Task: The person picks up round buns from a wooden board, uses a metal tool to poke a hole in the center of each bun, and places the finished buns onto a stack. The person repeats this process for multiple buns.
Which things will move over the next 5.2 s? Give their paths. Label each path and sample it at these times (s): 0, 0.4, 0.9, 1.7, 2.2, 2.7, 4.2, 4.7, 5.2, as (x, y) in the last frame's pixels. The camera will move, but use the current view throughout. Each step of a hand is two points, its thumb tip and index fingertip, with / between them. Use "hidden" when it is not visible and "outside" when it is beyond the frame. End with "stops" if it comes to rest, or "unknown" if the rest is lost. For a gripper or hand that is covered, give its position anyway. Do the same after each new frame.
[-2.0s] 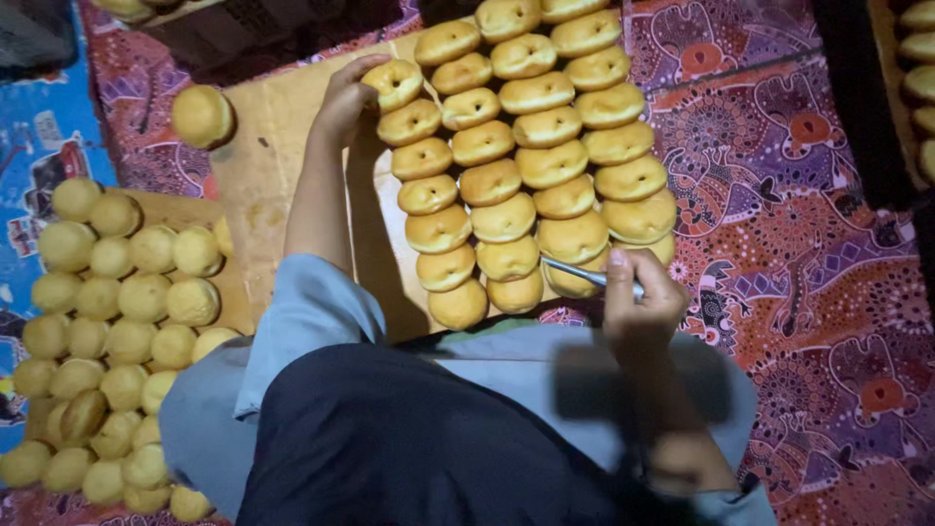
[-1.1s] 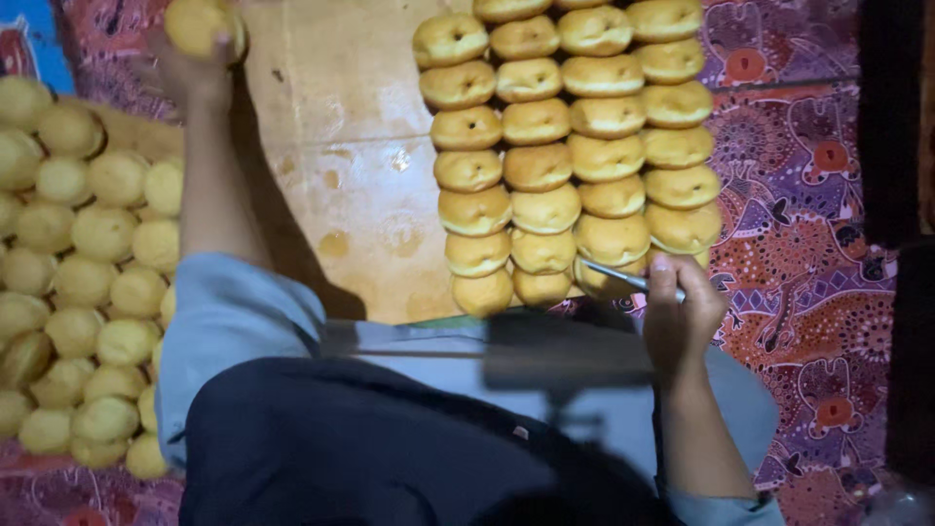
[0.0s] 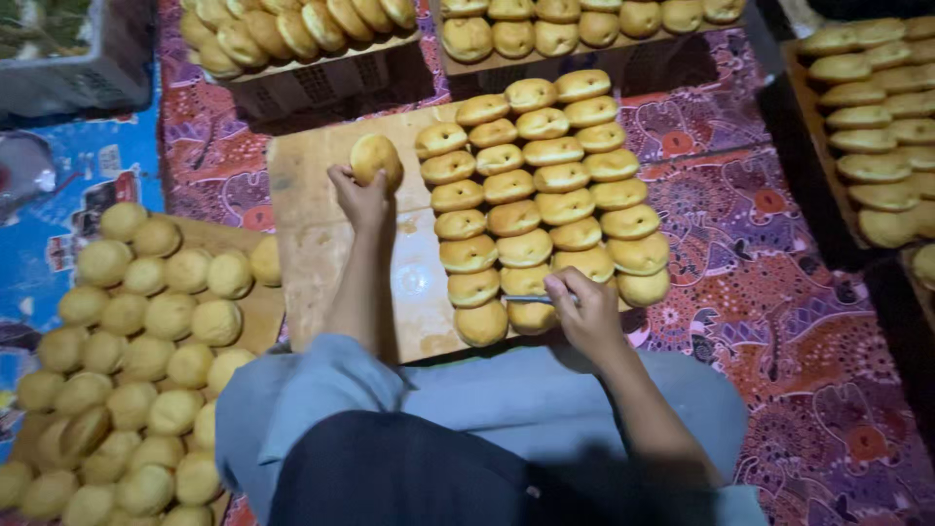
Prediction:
metal poking tool: (535, 298) (517, 309) (522, 384) hidden hidden hidden (635, 318) (595, 316) (586, 317)
round golden bun: (375, 162) (454, 267) (471, 396) (490, 420) (483, 431) (487, 421) (459, 186) (442, 117) (449, 119)
left hand: (380, 170)/(351, 169) (420, 248)/(429, 238) (453, 345)/(451, 316) (486, 355)/(484, 339) (489, 376)/(488, 354) (481, 364)/(471, 340) (445, 211)/(443, 151) (417, 132)/(433, 103) (432, 124)/(437, 113)
right hand: (547, 280)/(549, 284) (525, 312)/(528, 305) (536, 378)/(544, 383) (518, 383)/(525, 387) (511, 375)/(516, 385) (519, 355)/(525, 366) (662, 290)/(648, 303) (609, 290)/(608, 305) (596, 291)/(595, 301)

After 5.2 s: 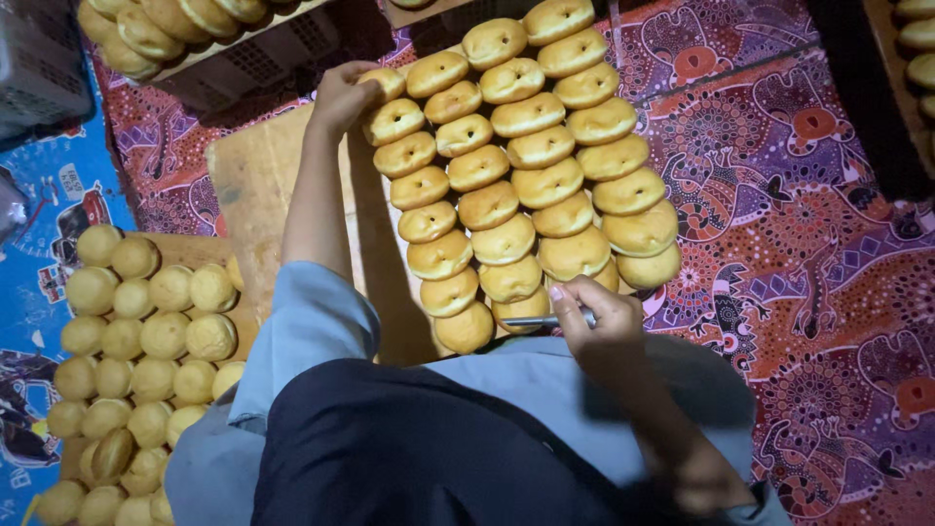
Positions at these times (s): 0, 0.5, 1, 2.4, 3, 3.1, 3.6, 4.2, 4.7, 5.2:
metal poking tool: (546, 320) (541, 324) (547, 342) (523, 311) (470, 301) (451, 307) (457, 299) hidden hidden (427, 337)
round golden bun: (380, 86) (377, 107) (377, 107) (380, 105) (393, 114) stops
round golden bun: (235, 272) (235, 272) (235, 272) (235, 272) (235, 272) (235, 272) (235, 272) (235, 272) (228, 280) (267, 327)
left hand: (373, 87)/(378, 71) (359, 154)/(328, 141) (389, 146)/(350, 135) (365, 89)/(307, 87) (104, 296)/(121, 312) (96, 370)/(123, 372) outside (273, 369)/(284, 377) (240, 272)/(220, 287) (253, 343)/(267, 305)
right hand: (556, 289)/(557, 299) (554, 293)/(555, 304) (552, 313)/(554, 315) (529, 280)/(537, 292) (480, 299)/(475, 297) (460, 304)/(455, 302) (474, 297)/(464, 293) (426, 506)/(420, 483) (438, 510)/(424, 484) (432, 345)/(426, 333)

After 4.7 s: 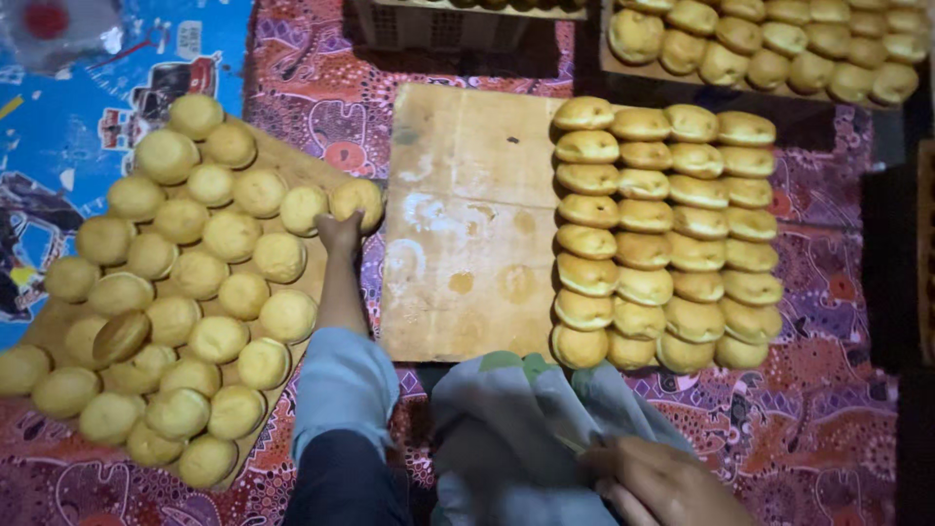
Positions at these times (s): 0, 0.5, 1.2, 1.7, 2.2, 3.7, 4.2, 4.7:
metal poking tool: hidden (613, 333) (610, 363) (603, 367) (596, 371) hidden (630, 404) (608, 412)
round golden bun: (356, 205) (445, 266) (559, 343) (572, 363) (572, 379) (603, 387) (569, 384) (572, 388)
left hand: (363, 201)/(331, 206) (409, 273)/(422, 244) (521, 324)/(521, 288) (546, 340)/(546, 312) (550, 340)/(547, 314) (571, 380)/(527, 311) (504, 375)/(521, 313) (515, 390)/(537, 329)
right hand: (603, 490)/(593, 462) (619, 342)/(609, 330) (626, 363)/(633, 368) (588, 341)/(590, 360) (576, 347)/(574, 363) (571, 315)/(572, 328) (663, 391)/(648, 408) (639, 395)/(625, 409)

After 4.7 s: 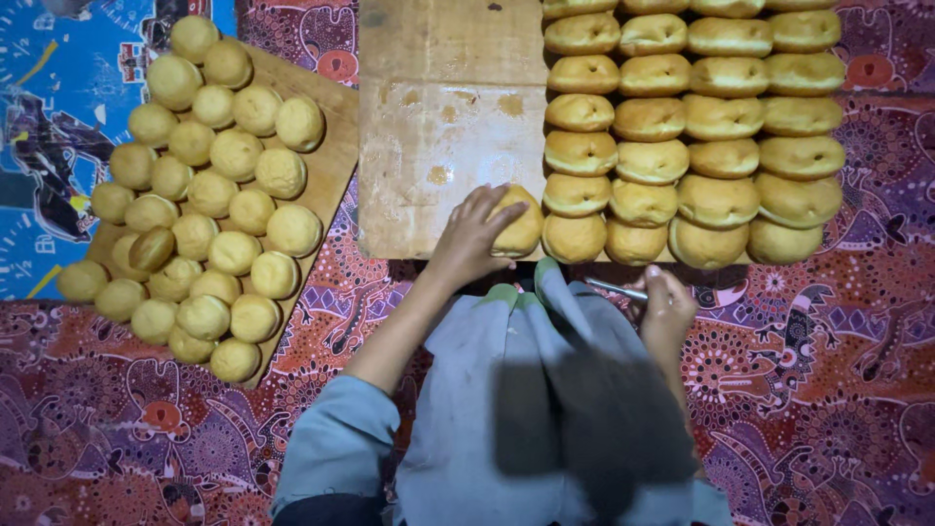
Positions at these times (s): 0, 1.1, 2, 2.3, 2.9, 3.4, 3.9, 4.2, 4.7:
metal poking tool: (618, 289) (644, 275) (565, 233) (561, 253) (590, 251) (585, 251) (622, 235) (645, 225) (656, 227)
round golden bun: (513, 221) (491, 199) stops
round golden bun: (294, 229) (298, 222) (487, 206) (520, 240) (526, 250) (528, 255) (539, 228) (496, 189) (505, 166)
left hand: (514, 270)/(530, 199) (305, 217)/(267, 229) (463, 189)/(468, 140) (522, 216)/(524, 181) (541, 221)/(538, 190) (533, 218)/(536, 193) (559, 279)/(525, 196) (479, 213)/(493, 171) (381, 176)/(391, 170)
right hand: (654, 269)/(638, 286) (690, 261)/(667, 273) (584, 234)/(595, 237) (578, 238)/(583, 251) (564, 226)/(568, 241) (556, 226)/(561, 244) (582, 200)/(580, 219) (683, 200)/(662, 218) (702, 204)/(675, 225)

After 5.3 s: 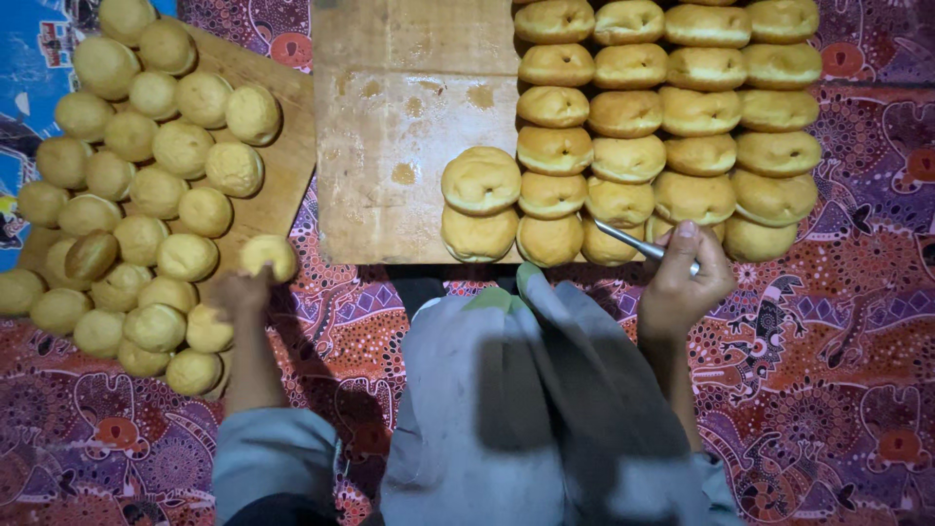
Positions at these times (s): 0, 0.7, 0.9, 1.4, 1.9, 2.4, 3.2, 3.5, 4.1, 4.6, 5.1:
metal poking tool: (643, 245) (629, 253) (574, 254) (560, 262) (572, 268) (574, 276) (571, 300) (544, 294) (665, 292) (662, 285) (631, 254)
round golden bun: (267, 259) (291, 271) (307, 252) (469, 253) (491, 259) (520, 272) (514, 274) (519, 272) (471, 142) (506, 144) (484, 146)
left hand: (267, 261)/(226, 275) (297, 258)/(265, 274) (317, 249)/(272, 240) (459, 234)/(461, 186) (496, 240)/(503, 208) (542, 309)/(523, 227) (540, 328)/(523, 237) (545, 326)/(529, 236) (479, 184)/(470, 123) (500, 171)/(523, 119) (203, 324)/(159, 335)
right hand: (690, 223)/(663, 243) (667, 230)/(646, 243) (588, 253)/(590, 247) (574, 261)/(579, 258) (595, 251)/(590, 263) (550, 249)/(557, 260) (564, 312)/(589, 298) (538, 308)/(553, 295) (684, 291)/(702, 296) (682, 280)/(697, 287) (630, 265)/(670, 260)

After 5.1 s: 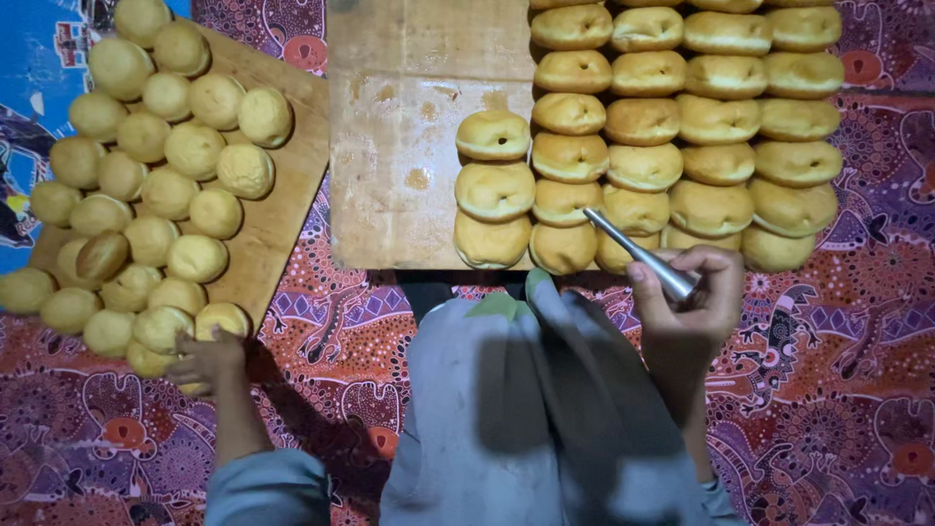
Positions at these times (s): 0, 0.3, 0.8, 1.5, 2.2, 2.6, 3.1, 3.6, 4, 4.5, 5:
metal poking tool: (640, 254) (631, 256) (563, 269) (553, 273) (551, 279) (583, 272) (600, 281) (619, 291) (587, 296) (656, 276) (648, 268)
round golden bun: (222, 324) (229, 328) (335, 246) (482, 260) (513, 279) (516, 276) (526, 250) (521, 255) (525, 257) (457, 105) (503, 82)
left hand: (212, 317)/(169, 327) (236, 313)/(196, 351) (320, 251)/(306, 215) (488, 244)/(488, 199) (517, 249)/(532, 223) (528, 240)/(536, 216) (562, 309)/(506, 198) (538, 304)/(516, 206) (531, 302)/(522, 208) (461, 143)/(435, 67) (487, 94)/(497, 51)
right hand: (638, 265)/(679, 261) (629, 271)/(670, 267) (593, 252)/(582, 258) (568, 261)/(582, 266) (553, 266)/(560, 273) (555, 240)/(557, 266) (584, 222)/(580, 230) (622, 290)/(651, 286) (577, 307)/(599, 298) (652, 278)/(681, 283) (649, 268)/(677, 273)

